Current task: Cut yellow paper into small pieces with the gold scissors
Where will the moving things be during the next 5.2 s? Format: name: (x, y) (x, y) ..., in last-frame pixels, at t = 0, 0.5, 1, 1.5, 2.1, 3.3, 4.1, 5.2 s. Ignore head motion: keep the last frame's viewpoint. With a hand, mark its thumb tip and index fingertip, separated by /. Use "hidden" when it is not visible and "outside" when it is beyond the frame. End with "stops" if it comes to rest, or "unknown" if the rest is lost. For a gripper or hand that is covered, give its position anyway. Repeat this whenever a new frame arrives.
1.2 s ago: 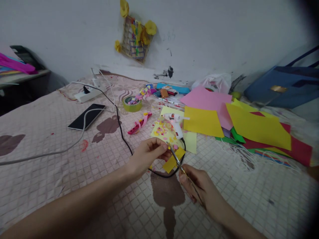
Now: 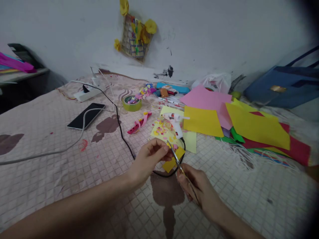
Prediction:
gold scissors: (181, 171) (181, 171) (182, 171) (182, 173) (184, 175) (185, 178) (189, 179) (198, 154)
small yellow paper piece: (169, 145) (170, 145) (168, 146) (165, 150) (164, 154) (164, 158) (163, 160) (177, 159)
left hand: (169, 147)/(168, 150) (171, 147)/(169, 150) (170, 147)/(167, 150) (166, 152)/(164, 151) (166, 156)/(162, 155) (164, 159)/(161, 158) (165, 162)/(162, 160) (177, 159)/(176, 161)
right hand: (176, 174)/(180, 184) (175, 175)/(179, 184) (176, 176)/(181, 186) (178, 179)/(183, 191) (183, 181)/(190, 192) (188, 184)/(191, 197) (188, 185)/(195, 197) (181, 163)/(186, 159)

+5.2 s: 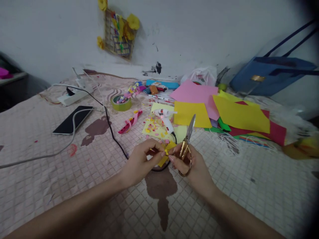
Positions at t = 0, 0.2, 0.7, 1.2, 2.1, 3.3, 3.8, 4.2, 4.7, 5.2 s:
gold scissors: (185, 146) (184, 146) (181, 147) (170, 160) (169, 161) (171, 159) (173, 161) stops
small yellow paper piece: (166, 153) (167, 153) (166, 157) (158, 141) (157, 141) (157, 141) stops
left hand: (166, 153)/(166, 155) (166, 155)/(166, 157) (166, 159)/(163, 161) (159, 142)/(157, 145) (157, 140)/(155, 143) (158, 141)/(154, 144) stops
right hand: (170, 156)/(175, 152) (170, 156)/(175, 153) (170, 158)/(173, 155) (165, 166)/(172, 176) (165, 164)/(171, 175) (170, 164)/(175, 175) (168, 168)/(178, 176) stops

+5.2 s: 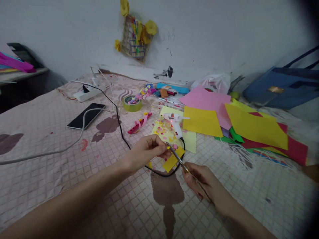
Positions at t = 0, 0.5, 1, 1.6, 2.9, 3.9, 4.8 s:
gold scissors: (186, 169) (186, 169) (183, 168) (182, 168) hidden (210, 153) (210, 153)
small yellow paper piece: (168, 147) (168, 148) (168, 146) (168, 144) hidden hidden (173, 184)
left hand: (169, 147)/(165, 150) (169, 148)/(165, 150) (169, 145)/(165, 148) (168, 145)/(165, 148) (152, 145)/(151, 148) (147, 148)/(147, 148) (163, 156)/(164, 158)
right hand: (181, 175)/(189, 185) (179, 175)/(189, 185) (181, 173)/(185, 185) (177, 171)/(181, 182) unknown

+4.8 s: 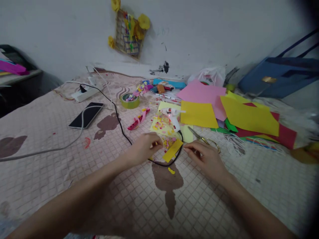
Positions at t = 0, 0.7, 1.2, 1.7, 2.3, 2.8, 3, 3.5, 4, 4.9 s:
small yellow paper piece: (172, 172) (173, 172) (173, 172) (174, 172) (177, 161) (177, 160) (177, 158) (172, 152) (144, 129) (140, 108)
left hand: (162, 148)/(164, 150) (159, 144)/(158, 146) (166, 166)/(169, 167) (168, 168)/(171, 173) (176, 162)/(174, 163) (176, 161)/(174, 162) (176, 160)/(174, 161) (171, 153)/(169, 154) (143, 131)/(143, 134) (139, 110)/(138, 113)
right hand: (188, 150)/(185, 151) (175, 173)/(174, 173) (176, 172)/(173, 171) (178, 171)/(175, 172) (178, 165)/(177, 161) (177, 164)/(179, 163) (177, 162)/(179, 162) (180, 156)/(178, 157) (187, 137)/(186, 134) (170, 119)/(169, 119)

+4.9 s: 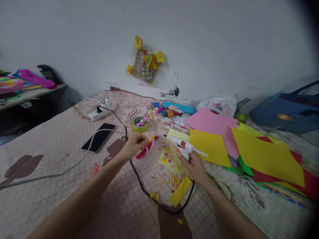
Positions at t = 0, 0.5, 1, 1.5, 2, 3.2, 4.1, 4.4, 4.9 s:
white hot glue gun: (182, 146) (177, 149) (177, 149) (182, 148) (184, 148) (184, 151) stops
small yellow paper piece: (151, 140) (154, 140) (154, 140) (150, 141) (138, 157) hidden hidden hidden (137, 156)
left hand: (150, 141)/(148, 144) (155, 141)/(152, 144) (156, 142)/(154, 145) (149, 142)/(148, 144) (136, 159)/(137, 161) (134, 157)/(135, 160) (134, 160)/(137, 162) (136, 159)/(138, 161) (131, 159)/(132, 158)
right hand: (179, 154)/(178, 152) (176, 159)/(173, 158) (176, 159)/(173, 152) (179, 157)/(178, 154) (182, 156)/(181, 157) (151, 171)/(144, 164) (148, 163)/(140, 156) stops

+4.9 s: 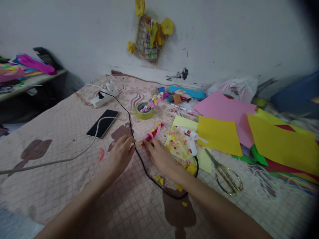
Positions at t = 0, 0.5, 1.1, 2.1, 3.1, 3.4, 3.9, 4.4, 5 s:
small yellow paper piece: (184, 204) (184, 204) (184, 204) (184, 204) (186, 205) (187, 201) (189, 195) (190, 170) (188, 168)
left hand: (135, 145)/(136, 145) (138, 145)/(139, 145) (140, 145)/(140, 146) (129, 145)/(128, 143) (187, 209)/(186, 207) (189, 205)/(186, 207) (188, 194)/(187, 196) (192, 171)/(190, 167) (190, 172)/(186, 171)
right hand: (153, 151)/(144, 142) (152, 152)/(145, 143) (150, 151)/(143, 142) (151, 152)/(142, 143) (194, 204)/(192, 209) (194, 202)/(192, 207) (199, 191)/(196, 194) (193, 171)/(192, 172) (191, 170)/(192, 173)

